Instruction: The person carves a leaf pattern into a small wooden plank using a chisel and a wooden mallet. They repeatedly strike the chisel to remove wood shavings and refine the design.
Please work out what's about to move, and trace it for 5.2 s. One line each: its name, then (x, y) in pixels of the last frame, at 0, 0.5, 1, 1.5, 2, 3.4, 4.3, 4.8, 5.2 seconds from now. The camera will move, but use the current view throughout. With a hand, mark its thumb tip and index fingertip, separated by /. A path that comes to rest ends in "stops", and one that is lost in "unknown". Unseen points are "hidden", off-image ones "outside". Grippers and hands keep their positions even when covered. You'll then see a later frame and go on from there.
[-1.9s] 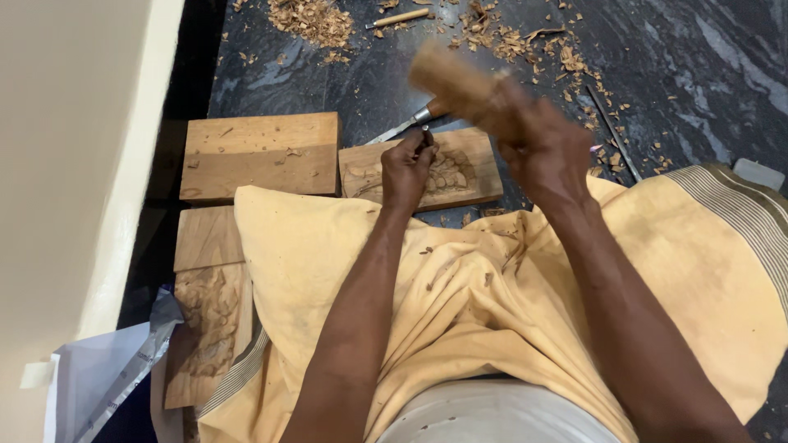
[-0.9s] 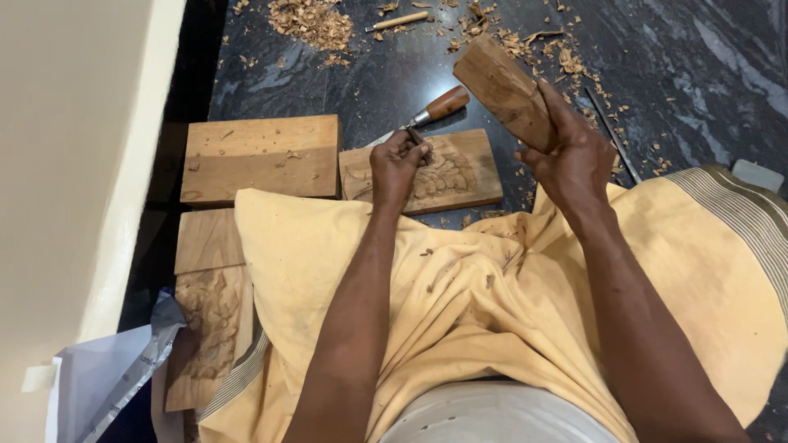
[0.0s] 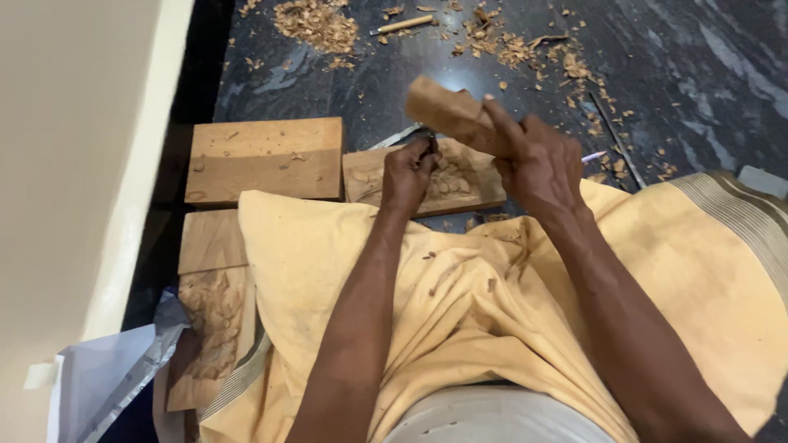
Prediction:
wooden block mallet: (465, 121) (517, 97) (506, 90) (462, 111) (480, 107) (558, 112) (579, 117) (477, 133) (518, 132)
small metal carving chisel: (432, 144) (413, 137) (421, 138) (426, 137) (413, 144) (413, 139) (441, 140) (447, 155) (450, 159)
left hand: (432, 149)/(435, 141) (419, 141)/(420, 138) (428, 148)/(428, 147) (430, 151)/(429, 145) (419, 147)/(421, 147) (413, 135)/(419, 127) (450, 141)/(448, 139) (451, 153)/(453, 143) (453, 151)/(452, 141)
right hand: (500, 147)/(484, 101) (521, 159)/(549, 83) (511, 154)/(540, 77) (495, 150)/(484, 91) (500, 161)/(506, 98) (533, 162)/(542, 141) (555, 177)/(569, 151) (515, 160)/(505, 108) (528, 184)/(551, 112)

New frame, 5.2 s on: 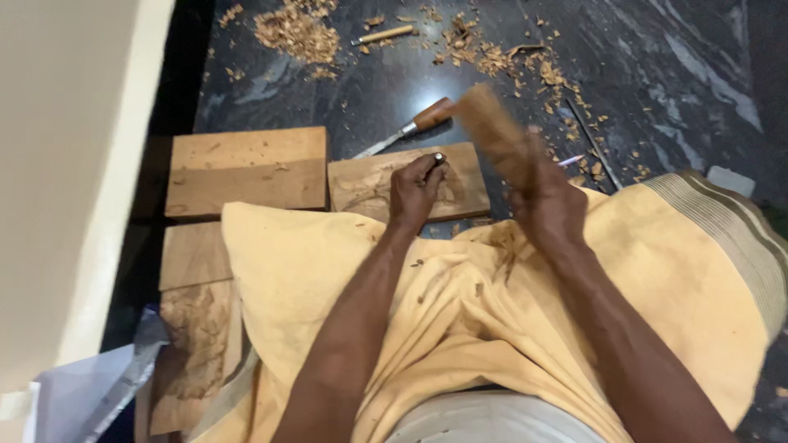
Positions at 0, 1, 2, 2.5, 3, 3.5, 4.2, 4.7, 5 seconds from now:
wooden block mallet: (500, 139) (485, 153) (530, 138) (489, 159) (534, 161) (518, 140) (533, 151) stops
left hand: (437, 158)/(436, 149) (441, 171)/(447, 162) (449, 164)/(449, 159) (448, 167)/(451, 164) (444, 160)/(446, 155) (449, 168)/(452, 159) (441, 160)/(443, 153) (449, 164)/(452, 159) (448, 164)/(452, 157)
right hand: (511, 190)/(531, 120) (504, 206)/(518, 148) (514, 189)/(564, 149) (507, 211)/(525, 153) (524, 218)/(570, 158) (508, 201)/(561, 134) (518, 209)/(571, 149) (522, 204)/(582, 143) (520, 204)/(578, 144)

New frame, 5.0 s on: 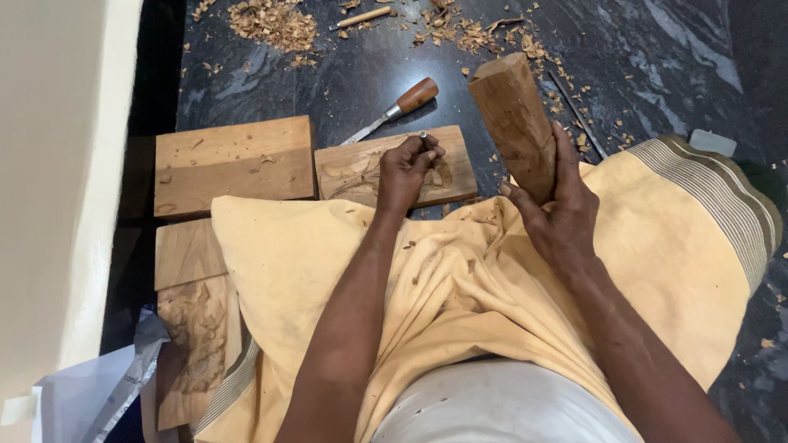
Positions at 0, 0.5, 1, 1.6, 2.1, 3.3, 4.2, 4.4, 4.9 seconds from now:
wooden block mallet: (517, 129) (517, 131) (470, 142) (490, 100) (463, 131) (542, 129) (507, 141) (478, 152) (486, 146)
small metal carving chisel: (425, 144) (425, 144) (433, 153) (425, 152) (425, 161) (403, 140) (426, 154) (431, 163) (416, 154)
left hand: (433, 152)/(436, 145) (433, 151)/(438, 143) (438, 156)/(445, 144) (433, 159)/(438, 152) (432, 162)/(438, 150) (415, 143)/(415, 139) (437, 159)/(438, 157) (438, 165)/(441, 157) (424, 154)/(425, 151)
right hand: (504, 188)/(557, 124) (503, 190)/(554, 125) (500, 189)/(505, 122) (495, 162)/(536, 83) (488, 186)/(510, 118) (526, 188)/(572, 127) (502, 200)/(544, 130) (494, 206)/(519, 137) (498, 204)/(525, 136)

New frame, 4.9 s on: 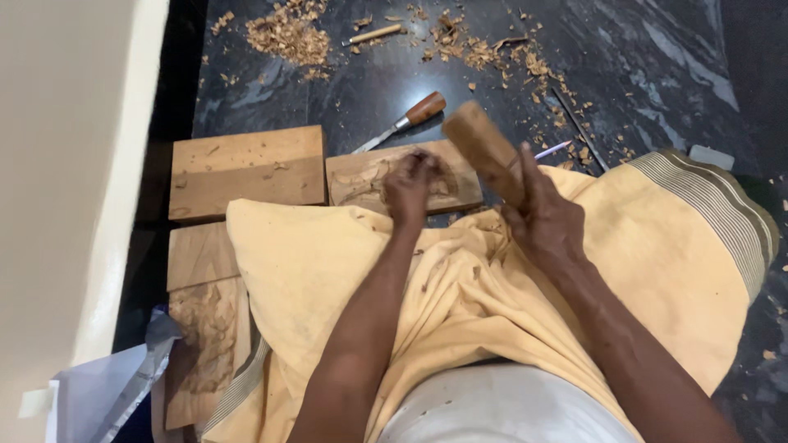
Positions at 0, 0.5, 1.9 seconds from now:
wooden block mallet: (490, 156) (515, 145) (512, 147)
right hand: (501, 212)/(528, 148) (513, 200)/(556, 136) (505, 204)/(544, 142)

